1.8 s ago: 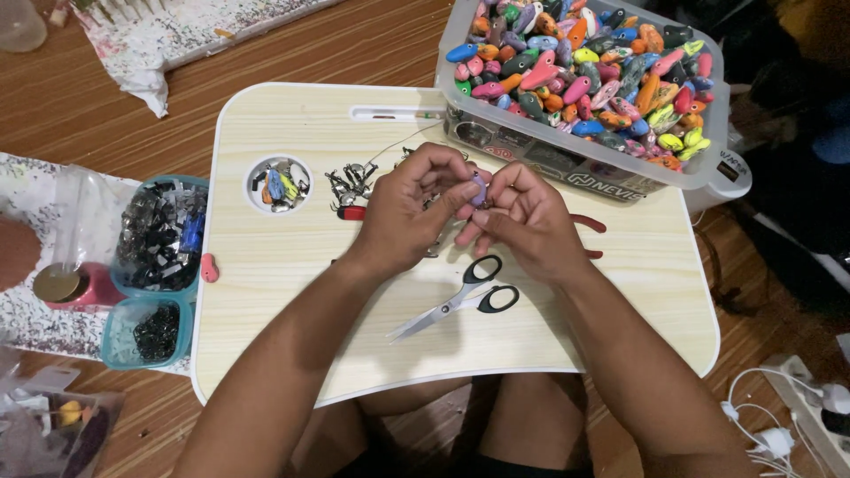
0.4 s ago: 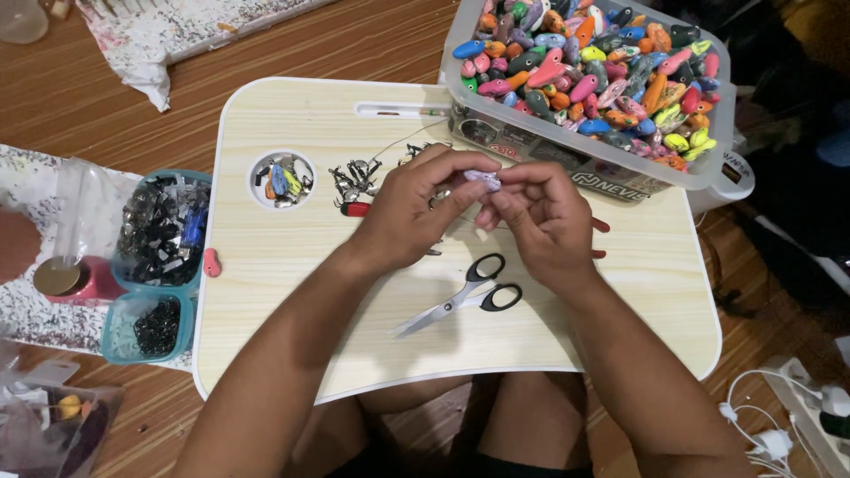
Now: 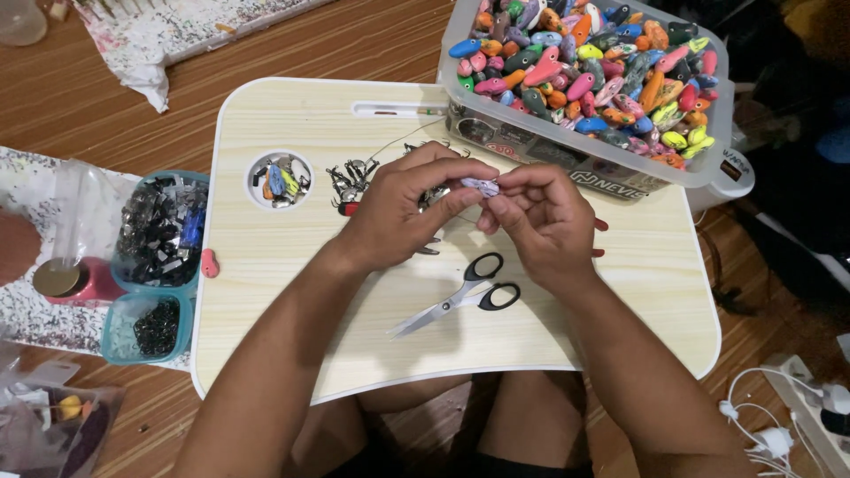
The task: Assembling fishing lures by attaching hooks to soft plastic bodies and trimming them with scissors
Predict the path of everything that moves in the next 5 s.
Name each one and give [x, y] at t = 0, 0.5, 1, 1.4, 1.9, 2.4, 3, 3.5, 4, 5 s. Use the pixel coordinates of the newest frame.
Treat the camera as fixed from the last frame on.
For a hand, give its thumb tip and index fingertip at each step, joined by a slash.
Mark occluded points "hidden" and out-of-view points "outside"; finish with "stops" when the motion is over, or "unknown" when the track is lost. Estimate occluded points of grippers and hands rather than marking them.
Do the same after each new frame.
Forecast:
purple speckled soft lure: [481, 186] [483, 187] [483, 185] [484, 190] [470, 173] [457, 165] [451, 159] [462, 198] [475, 206] [470, 217]
red-handled needle-nose pliers: [598, 231] [598, 231] [598, 231] [598, 231] [598, 231] [542, 218] [547, 193] [555, 235] [543, 292] [555, 325]
left hand: [476, 196]/[489, 171] [474, 197]/[490, 174] [471, 186]/[488, 163] [471, 185]/[491, 166] [467, 179]/[474, 155] [467, 183]/[467, 141] [463, 177]/[463, 137] [471, 219]/[473, 180] [477, 228]/[485, 189] [475, 240]/[480, 201]
right hand: [496, 200]/[503, 176] [499, 200]/[507, 175] [485, 210]/[504, 190] [480, 211]/[502, 188] [494, 216]/[508, 186] [565, 250]/[574, 213] [560, 226]/[558, 220] [509, 209]/[498, 200] [512, 274]/[513, 245] [517, 332]/[519, 313]

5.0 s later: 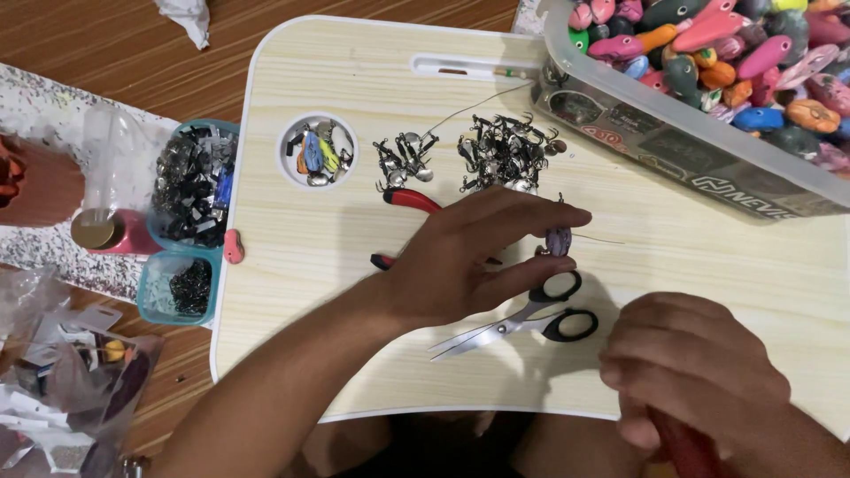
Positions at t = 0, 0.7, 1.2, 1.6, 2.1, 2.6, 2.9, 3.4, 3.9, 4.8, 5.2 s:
purple speckled soft lure: [559, 240] [540, 217] [520, 203] [521, 214] [516, 211] [518, 210] [522, 212] [523, 214] [521, 199] [521, 210] [525, 210]
red-handled needle-nose pliers: [688, 445] [666, 218] [647, 213] [636, 225] [628, 226] [627, 230] [628, 234] [621, 218] [619, 212] [616, 221] [625, 214]
left hand: [562, 273]/[581, 221] [546, 250]/[566, 191] [530, 224]/[546, 178] [526, 234]/[545, 192] [524, 230]/[538, 188] [524, 236]/[534, 200] [526, 236]/[535, 204] [529, 233]/[535, 209] [532, 218]/[531, 193] [530, 235]/[539, 206] [534, 233]/[534, 206]
right hand: [615, 425]/[611, 383] [625, 220]/[624, 191] [635, 232]/[621, 199] [646, 241]/[636, 200] [640, 244]/[635, 199] [636, 238]/[636, 205] [637, 246]/[637, 214] [618, 202]/[644, 205] [616, 219]/[639, 195] [608, 230]/[625, 212] [625, 187]/[649, 201]

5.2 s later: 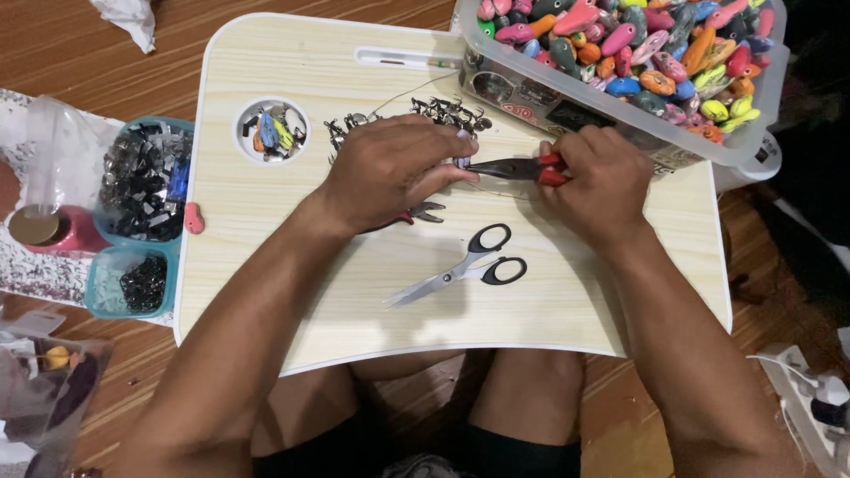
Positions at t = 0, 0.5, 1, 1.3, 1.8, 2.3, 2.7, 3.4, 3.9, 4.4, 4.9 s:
purple speckled soft lure: [462, 154] [436, 104] [455, 127] [467, 141] [480, 149] [479, 158] [476, 160] [484, 166] [485, 162] [486, 164] [489, 158]
red-handled needle-nose pliers: [542, 169] [541, 159] [539, 171] [539, 167] [497, 143] stops
left hand: [471, 173]/[469, 150] [424, 115]/[446, 86] [446, 141]/[459, 96] [458, 151]/[471, 120] [469, 164]/[479, 140] [469, 169]/[480, 149] [470, 173]/[483, 151] [473, 174]/[490, 152] [467, 158]/[482, 114] [469, 159]/[483, 112] [477, 168]/[478, 140]
right hand: [542, 150]/[559, 159] [550, 186]/[571, 168] [537, 198]/[563, 170] [535, 184]/[550, 154] [504, 160]/[501, 135] [498, 168]/[496, 145] [497, 172]/[498, 150] [495, 185]/[508, 163] [482, 192]/[512, 171] [480, 194]/[509, 166] [512, 169]/[511, 147]

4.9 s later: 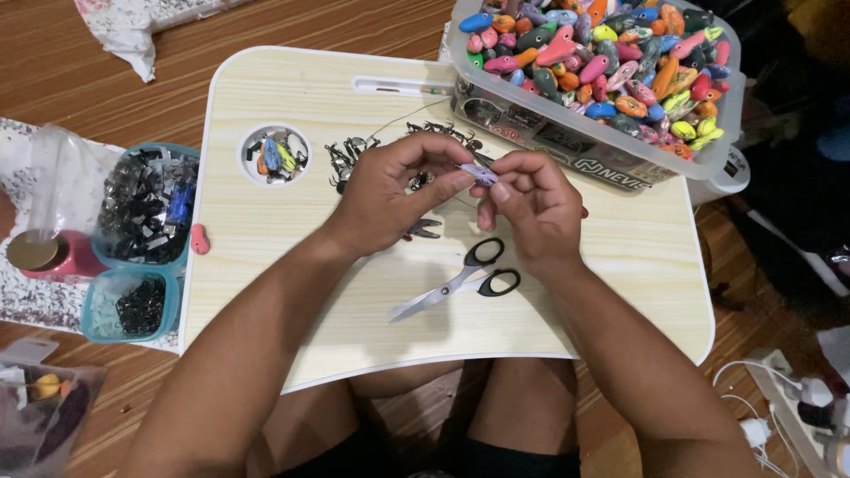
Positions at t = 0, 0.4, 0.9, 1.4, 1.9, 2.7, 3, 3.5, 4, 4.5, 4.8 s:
purple speckled soft lure: [479, 174] [481, 174] [478, 176] [480, 176] [482, 176] [480, 177] [475, 173] [348, 97] [335, 120] [343, 113] [343, 113]
metal hook with swivel and spinner: hidden hidden hidden hidden hidden hidden hidden hidden hidden [369, 144] [385, 132]
left hand: [468, 183]/[469, 158] [467, 180]/[468, 158] [468, 180]/[465, 160] [467, 180]/[464, 162] [465, 177]/[464, 160] [465, 180]/[464, 161] [461, 174]/[460, 156] [348, 102]/[338, 96] [351, 118]/[345, 120] [357, 145]/[351, 146] [379, 137]/[384, 135]
right hand: [501, 185]/[499, 164] [477, 198]/[492, 154] [477, 190]/[490, 169] [481, 192]/[498, 173] [479, 191]/[494, 164] [485, 195]/[491, 162] [483, 196]/[490, 162] [467, 211]/[470, 188] [464, 212]/[470, 206] [467, 213]/[473, 209] [471, 209]/[472, 203]

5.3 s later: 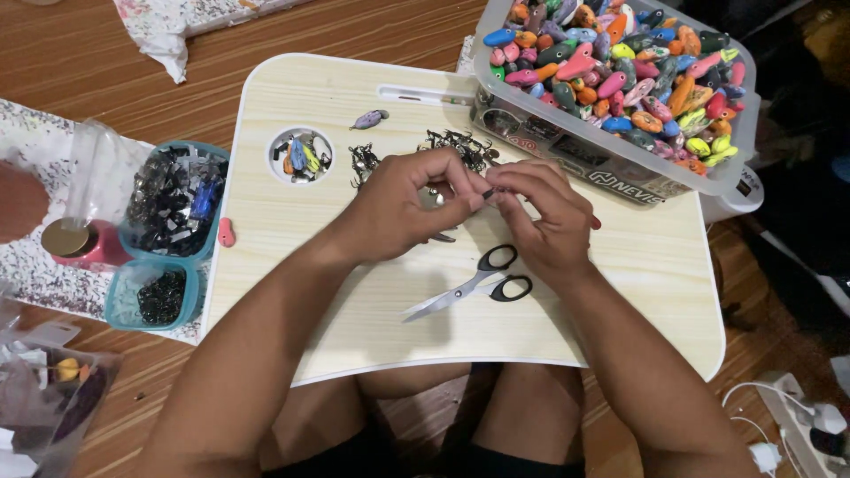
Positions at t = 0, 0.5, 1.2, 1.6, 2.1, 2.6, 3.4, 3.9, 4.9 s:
pale pink soft lure: hidden hidden hidden hidden hidden [647, 86] [650, 94] [651, 117] [475, 167]
metal hook with swivel and spinner: [481, 197] [470, 185] [492, 183] [481, 187] hidden hidden hidden hidden hidden
thin threading wire: [495, 190] [502, 174] [558, 173] [569, 158] [709, 94] hidden hidden hidden [503, 149]
left hand: [475, 208]/[470, 204] [461, 195]/[453, 195] [475, 188]/[471, 188] [478, 186]/[480, 180] [450, 161]/[444, 150] [451, 165]/[448, 152] [448, 167]/[451, 153] [486, 207]/[494, 190] [475, 162]/[484, 141]
right hand: [493, 190]/[486, 176] [519, 177]/[515, 167] [599, 177]/[615, 168] [667, 136]/[656, 134] [720, 104]/[728, 97] [634, 90]/[660, 53] [631, 91]/[654, 90] [655, 115]/[672, 123] [535, 177]/[513, 157]

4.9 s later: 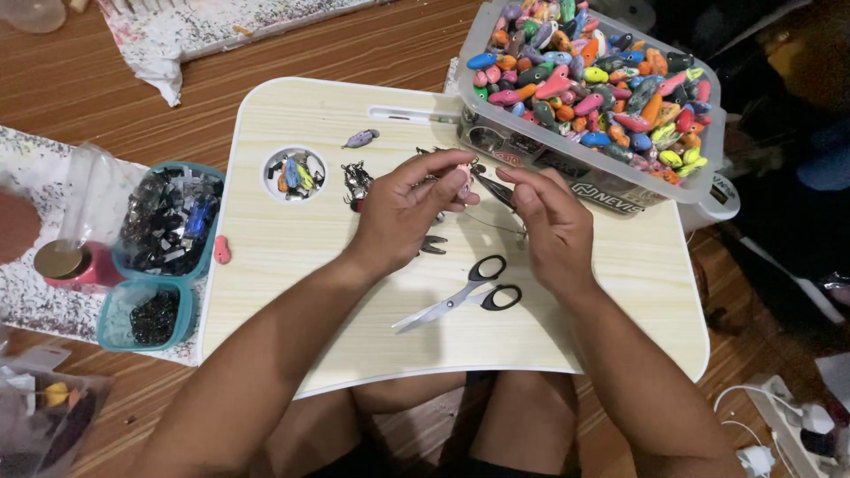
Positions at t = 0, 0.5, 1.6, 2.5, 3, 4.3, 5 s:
pale pink soft lure: [462, 182] [483, 189] [487, 195] [477, 183] [475, 183] [442, 182] [476, 159]
thin threading wire: [489, 165] hidden hidden [503, 161] [501, 164] [506, 146] [612, 111]
left hand: [462, 177]/[471, 157] [480, 219]/[479, 174] [486, 216]/[492, 175] [481, 210]/[479, 163] [479, 213]/[479, 161] [444, 189]/[445, 169] [481, 166]/[481, 145]
right hand: [519, 191]/[497, 172] [490, 206]/[496, 187] [496, 201]/[495, 193] [529, 182]/[514, 170] [529, 180]/[515, 170] [527, 175]/[525, 157] [626, 146]/[619, 127]

